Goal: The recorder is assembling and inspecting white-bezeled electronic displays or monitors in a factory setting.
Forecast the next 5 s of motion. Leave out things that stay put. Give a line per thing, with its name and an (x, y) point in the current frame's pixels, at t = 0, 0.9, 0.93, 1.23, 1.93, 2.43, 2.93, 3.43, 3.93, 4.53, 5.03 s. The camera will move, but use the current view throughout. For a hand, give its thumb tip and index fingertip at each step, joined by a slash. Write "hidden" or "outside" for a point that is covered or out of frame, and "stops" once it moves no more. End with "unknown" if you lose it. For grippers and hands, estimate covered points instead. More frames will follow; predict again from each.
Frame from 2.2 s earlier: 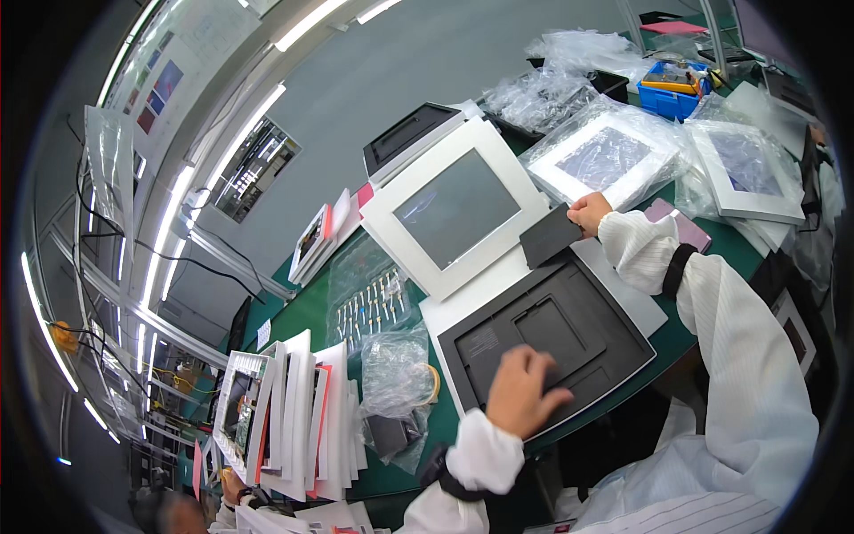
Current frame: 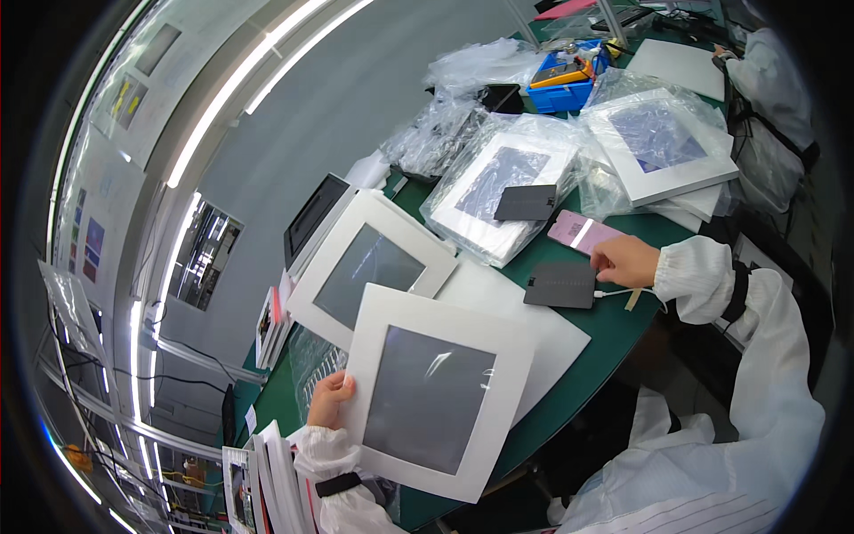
white-bezeled display with black back: (434, 394) (466, 401) (468, 400) (460, 404) (460, 404) (460, 404) (460, 404) (460, 404) (460, 404) (460, 404) (473, 419)
flat black battery pack: (560, 286) (561, 284) (562, 284) (562, 290) (447, 395) (457, 394) (452, 391) (460, 392) (449, 393) (469, 393) (473, 402)
white charging cable: (617, 292) (607, 293) (607, 292) (610, 293) (602, 305) stops
left hand: (353, 379)/(361, 377) (497, 463)/(491, 451) (501, 461)/(495, 448) (565, 309)/(546, 313) (433, 406)/(407, 385) (441, 404)/(421, 384) (441, 400)/(418, 377) (453, 402)/(428, 384) (437, 395)/(415, 382) (449, 406)/(432, 389) (445, 390)/(415, 364)
right hand: (602, 277)/(601, 266) (602, 295)/(604, 292) (603, 294)/(604, 291) (605, 297)/(606, 294) (571, 329)/(552, 304) outside/(471, 523) (486, 465)/(485, 460) (480, 384)/(441, 351) (471, 386)/(434, 353) (472, 396)/(453, 361) (453, 368)/(439, 338)

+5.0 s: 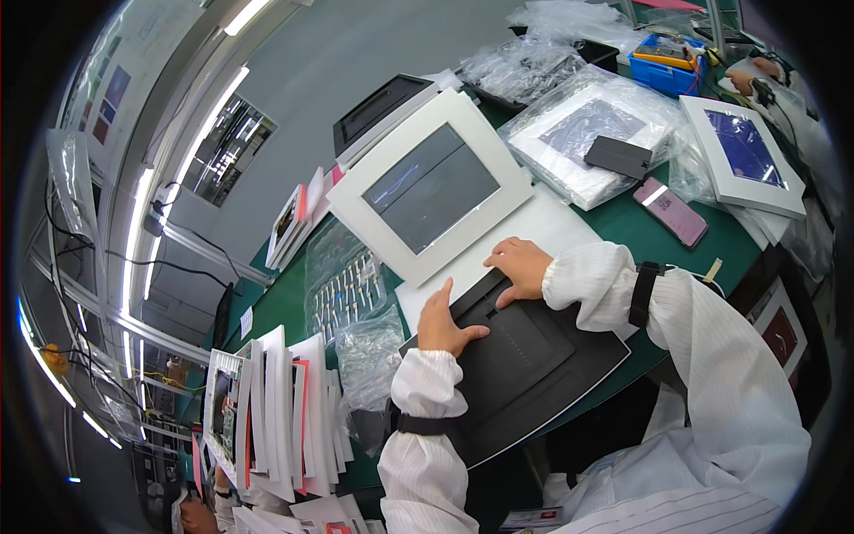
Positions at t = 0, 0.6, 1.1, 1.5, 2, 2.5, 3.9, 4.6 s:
white-bezeled display with black back: (518, 363) (513, 359) (511, 356) (516, 354) (512, 367) (452, 321) (585, 288) (585, 288)
flat black battery pack: (518, 344) (514, 341) (514, 339) (517, 339) (499, 340) hidden hidden hidden
flat black battery pack: (618, 156) (618, 156) (618, 156) (618, 156) (618, 156) (618, 156) (616, 156) (598, 265)
white charging cable: (707, 280) (707, 280) (707, 280) (707, 280) (707, 280) hidden (678, 269) (685, 255)
left hand: (486, 325)/(458, 289) (485, 326)/(462, 297) (481, 327)/(455, 297) (482, 337)/(457, 299) (435, 450)/(428, 425) (370, 368)/(360, 356) (626, 167)/(600, 178) (564, 229)/(569, 235)
right hand: (502, 302)/(493, 266) (504, 305)/(494, 268) (502, 304)/(493, 267) (528, 334)/(514, 299) (600, 371)/(593, 359) (552, 252)/(534, 234) (666, 286)/(671, 276) (674, 270)/(674, 275)

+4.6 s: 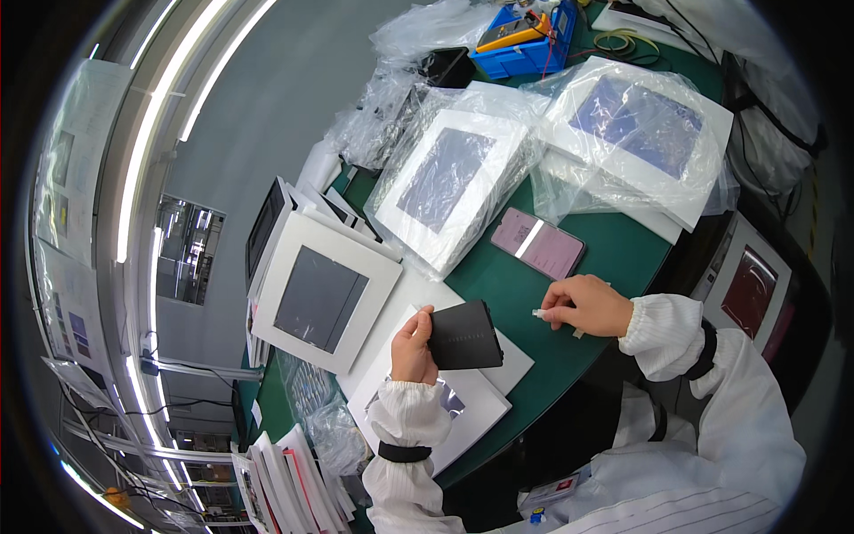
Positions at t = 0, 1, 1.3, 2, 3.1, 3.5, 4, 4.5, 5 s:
white-bezeled display with black back: (440, 403) (440, 403) (440, 403) (440, 403) (440, 403) (394, 422) (393, 420) (428, 401) (429, 397)
flat black battery pack: (464, 335) (497, 323) (496, 320) (518, 294) (504, 290) stops
white charging cable: (540, 314) (543, 327) (540, 323) (546, 315) (563, 317) stops
left hand: (422, 312)/(436, 309) (456, 298)/(461, 297) (454, 294)/(456, 293) (490, 256)/(487, 247) (404, 464)/(398, 448) (397, 466)/(381, 453) (432, 481)/(384, 457) (443, 479)/(384, 456) (442, 477)/(387, 454)
right hand: (547, 317)/(554, 317) (546, 330)/(553, 331) (545, 326)/(552, 327) (553, 322)/(557, 316) (576, 276)/(575, 221) (524, 313)/(509, 259) (534, 288)/(517, 234) (527, 424)/(487, 351) (519, 417)/(482, 355)

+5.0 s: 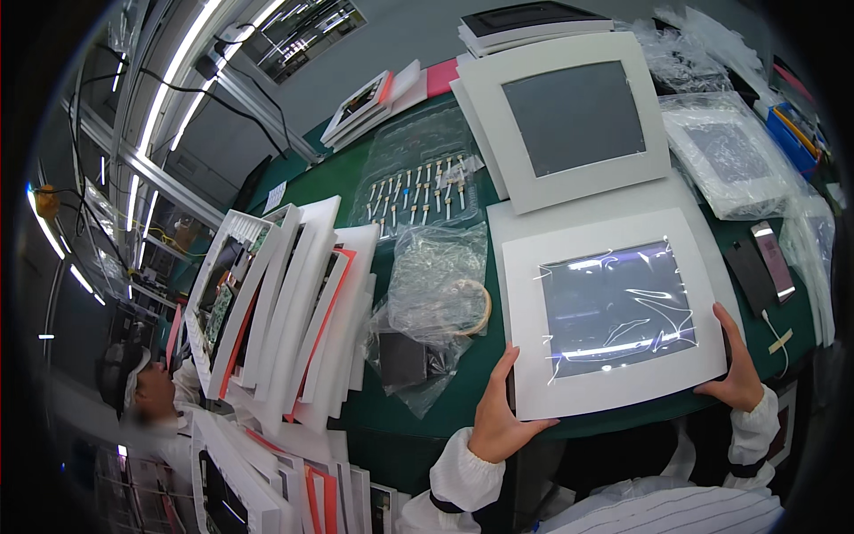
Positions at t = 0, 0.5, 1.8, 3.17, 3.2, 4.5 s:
left hand: (557, 418)/(511, 348) (547, 403)/(505, 351) (520, 386)/(508, 363) (498, 381)/(490, 360) (500, 381)/(492, 360) (512, 381)/(509, 367)
right hand: (696, 392)/(717, 308) (725, 330)/(731, 319) (731, 329)/(741, 342) (728, 337)/(733, 310) (728, 338)/(733, 313) (701, 393)/(720, 326)

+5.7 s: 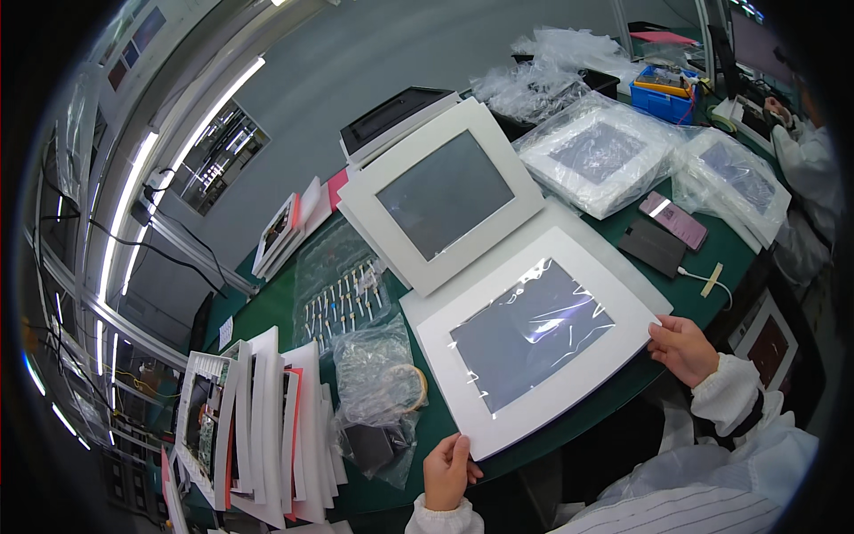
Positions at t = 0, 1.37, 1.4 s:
white-bezeled display with black back: (532, 336) (614, 142) (610, 145)
left hand: (469, 440)/(465, 435) (491, 443)/(470, 421) (493, 441)/(481, 428)
right hand: (651, 330)/(642, 324) (667, 147)/(663, 148) (665, 149)/(662, 150)

